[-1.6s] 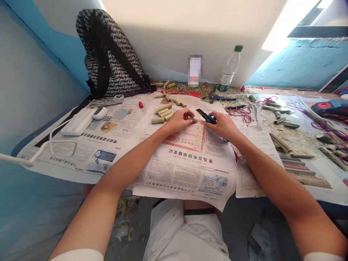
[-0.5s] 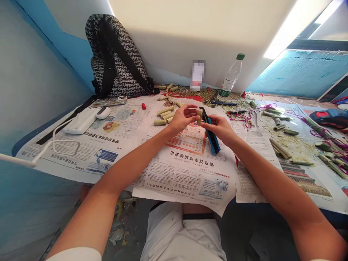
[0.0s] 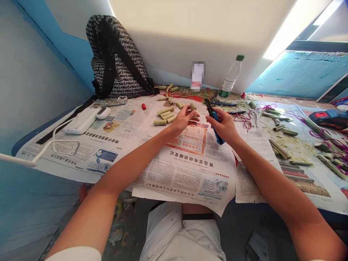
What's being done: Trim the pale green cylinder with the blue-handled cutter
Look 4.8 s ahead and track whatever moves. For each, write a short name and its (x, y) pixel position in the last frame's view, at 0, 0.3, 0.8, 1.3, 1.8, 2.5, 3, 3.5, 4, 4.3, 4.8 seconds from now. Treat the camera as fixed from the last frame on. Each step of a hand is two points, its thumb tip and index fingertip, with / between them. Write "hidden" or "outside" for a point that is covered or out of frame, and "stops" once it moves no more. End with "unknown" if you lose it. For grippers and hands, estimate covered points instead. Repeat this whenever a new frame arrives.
pale green bamboo cylinder: (191, 109) (194, 112) (200, 117) stops
blue-handled cutter: (215, 122) (213, 119) (209, 125) (210, 126) (207, 129) stops
left hand: (199, 109)/(195, 111) (198, 117)/(199, 114) (201, 125)/(200, 123) (207, 126)/(202, 123) (207, 119)/(204, 117) (209, 121)/(204, 118) (208, 121)/(206, 121) (208, 121)/(204, 120) (208, 121)/(203, 123) (208, 121)/(205, 123) (209, 118)/(205, 123)
right hand: (205, 118)/(205, 110) (207, 120)/(205, 112) (204, 128)/(206, 127) (201, 130)/(203, 130) (196, 134)/(200, 133) (196, 136)/(201, 136) (195, 136)/(200, 137) (197, 134)/(203, 135) (200, 131)/(202, 133) (203, 130)/(205, 133) (203, 130)/(204, 131)

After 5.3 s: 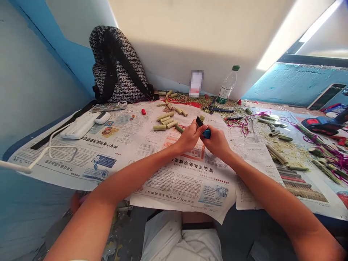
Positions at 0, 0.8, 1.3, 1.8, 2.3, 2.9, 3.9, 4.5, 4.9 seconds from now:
blue-handled cutter: (207, 133) (207, 134) (207, 134) (207, 134) (206, 135) (206, 134) (208, 135) (208, 136) (210, 140)
left hand: (209, 124)/(201, 129) (209, 128)/(200, 129) (210, 128)/(199, 133) (207, 132)/(199, 130) (206, 132)/(198, 131) (209, 129)/(200, 131) (212, 131)/(200, 131) (210, 136)/(200, 133) (212, 137)/(202, 132)
right hand: (202, 135)/(203, 136) (200, 136)/(205, 140) (203, 135)/(207, 138) (196, 137)/(203, 140) (196, 138)/(201, 140) (201, 135)/(204, 138) (197, 138)/(205, 142) (201, 142)/(205, 143) (201, 145)/(206, 144)

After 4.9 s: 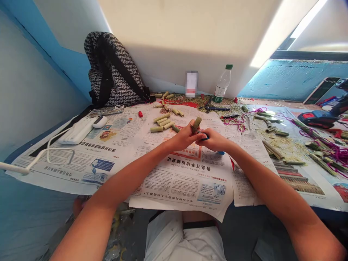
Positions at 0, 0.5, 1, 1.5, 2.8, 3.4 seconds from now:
blue-handled cutter: (206, 138) (203, 135) (204, 134) (204, 134) (205, 133) (206, 130)
left hand: (207, 135)/(198, 131) (206, 132)/(196, 131) (207, 132)/(197, 136) (207, 132)/(195, 137) (206, 130)/(198, 132) (206, 124)/(196, 131)
right hand: (198, 144)/(202, 143) (198, 139)/(201, 141) (198, 136)/(202, 140) (200, 135)/(202, 139) (201, 136)/(204, 139) (202, 131)/(204, 134)

